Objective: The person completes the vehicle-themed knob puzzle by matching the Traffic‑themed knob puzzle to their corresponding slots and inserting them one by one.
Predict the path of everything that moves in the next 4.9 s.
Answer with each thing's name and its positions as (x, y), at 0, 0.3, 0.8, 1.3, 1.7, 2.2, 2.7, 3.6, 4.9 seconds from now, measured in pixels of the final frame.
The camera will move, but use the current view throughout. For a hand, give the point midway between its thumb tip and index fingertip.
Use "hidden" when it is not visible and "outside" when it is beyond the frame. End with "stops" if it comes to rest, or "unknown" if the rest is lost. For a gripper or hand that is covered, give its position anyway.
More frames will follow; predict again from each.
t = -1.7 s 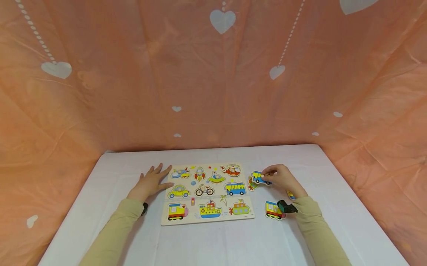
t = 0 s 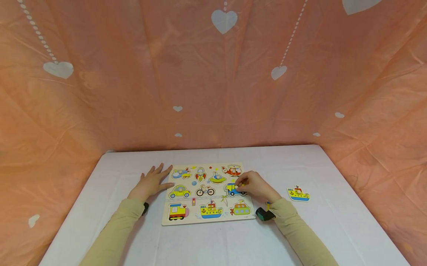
right hand: (232, 188) (232, 189) (232, 189) (235, 187) (243, 179) (250, 175) (260, 173) (273, 187) (274, 211)

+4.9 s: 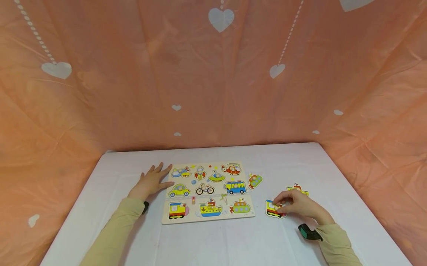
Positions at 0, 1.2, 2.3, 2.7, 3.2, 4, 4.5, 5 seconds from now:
red and yellow train puzzle piece: (275, 209) (274, 208) (250, 196) (234, 194) (216, 198) (191, 205) (178, 209) (178, 211)
right hand: (273, 209) (274, 209) (249, 196) (233, 195) (215, 198) (188, 204) (178, 208) (175, 211)

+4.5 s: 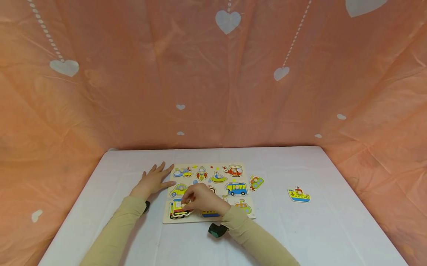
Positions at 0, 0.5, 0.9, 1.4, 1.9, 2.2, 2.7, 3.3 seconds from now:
right hand: (179, 207) (176, 210) (175, 210) (174, 210) (176, 209) (182, 205) (194, 197) (228, 189)

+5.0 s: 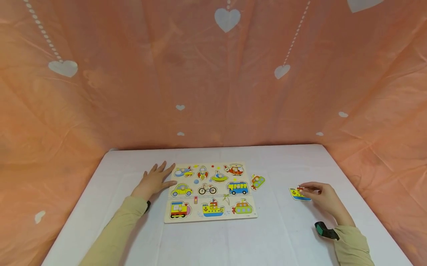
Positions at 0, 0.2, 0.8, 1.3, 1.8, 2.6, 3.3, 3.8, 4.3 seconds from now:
yellow and blue ship puzzle piece: (300, 194) (300, 194) (300, 193) (300, 194) (300, 193) (279, 183) (251, 185) (237, 191) (226, 197)
right hand: (298, 190) (297, 191) (298, 192) (298, 192) (297, 191) (277, 181) (248, 182) (234, 189) (223, 195)

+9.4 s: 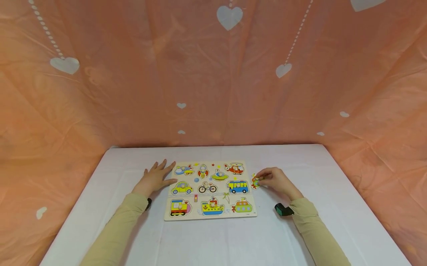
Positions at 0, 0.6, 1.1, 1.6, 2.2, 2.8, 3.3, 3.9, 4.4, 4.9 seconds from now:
green and orange submarine puzzle piece: (258, 182) (257, 181) (260, 183) (257, 188) (249, 198) (245, 205) (242, 207) stops
right hand: (254, 181) (255, 180) (258, 181) (256, 186) (248, 195) (243, 203) (239, 206) stops

